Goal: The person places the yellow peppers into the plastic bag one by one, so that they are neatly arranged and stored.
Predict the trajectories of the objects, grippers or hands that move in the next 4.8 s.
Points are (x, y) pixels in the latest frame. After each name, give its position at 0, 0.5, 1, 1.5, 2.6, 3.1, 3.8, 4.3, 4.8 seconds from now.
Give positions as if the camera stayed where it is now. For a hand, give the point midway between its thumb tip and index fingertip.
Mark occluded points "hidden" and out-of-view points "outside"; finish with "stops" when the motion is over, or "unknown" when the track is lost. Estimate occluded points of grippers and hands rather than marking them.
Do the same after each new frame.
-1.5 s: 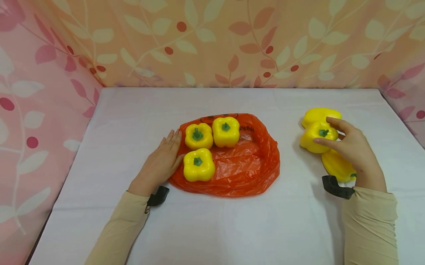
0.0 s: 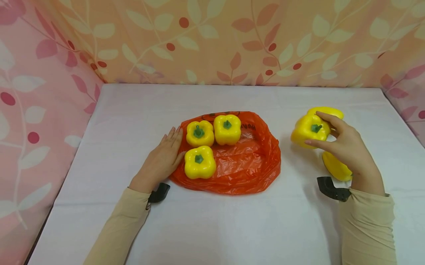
yellow bell pepper: (310, 132) (302, 132) (294, 134) (284, 136) (246, 153) (235, 158) (231, 159) (230, 159) (228, 159)
right hand: (312, 125) (303, 127) (294, 131) (284, 135) (243, 153) (232, 159) stops

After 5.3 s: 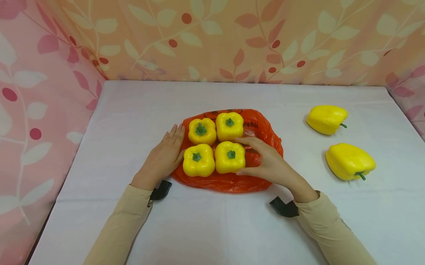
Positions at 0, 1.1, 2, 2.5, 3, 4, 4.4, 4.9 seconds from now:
yellow bell pepper: (349, 161) (349, 161) (349, 161) (349, 161) (350, 162) (335, 160) (331, 157) (324, 151)
right hand: (235, 157) (278, 152) (360, 156) (369, 163) (363, 165) (346, 158) (341, 153) (331, 146)

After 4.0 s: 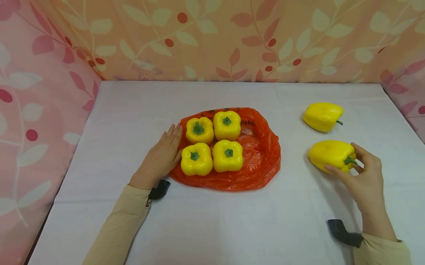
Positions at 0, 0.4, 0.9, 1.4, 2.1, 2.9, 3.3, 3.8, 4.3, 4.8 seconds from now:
yellow bell pepper: (331, 157) (327, 153) (320, 147) (305, 135) (285, 130) (265, 128) (261, 127) (256, 126) (252, 126) (252, 125)
right hand: (342, 155) (337, 150) (328, 143) (313, 135) (292, 129) (270, 126) (263, 126) (255, 124) (251, 124) (255, 124)

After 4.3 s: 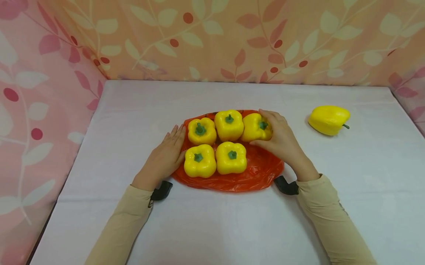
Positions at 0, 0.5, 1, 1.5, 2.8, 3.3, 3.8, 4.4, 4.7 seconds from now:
right hand: (255, 126) (260, 126) (259, 124) (258, 125) (286, 122) (308, 119) (331, 115) (357, 117) (354, 120)

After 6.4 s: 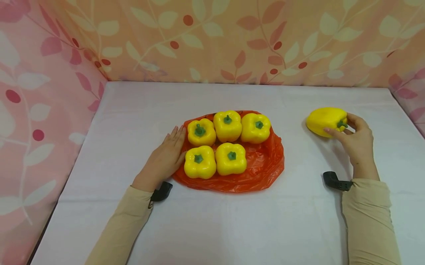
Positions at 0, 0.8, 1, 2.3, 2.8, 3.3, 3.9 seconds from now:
yellow bell pepper: (327, 121) (327, 121) (327, 120) (293, 135) (270, 148) (263, 155) (261, 156)
right hand: (338, 119) (337, 115) (336, 114) (299, 133) (273, 147) (262, 155) (259, 157)

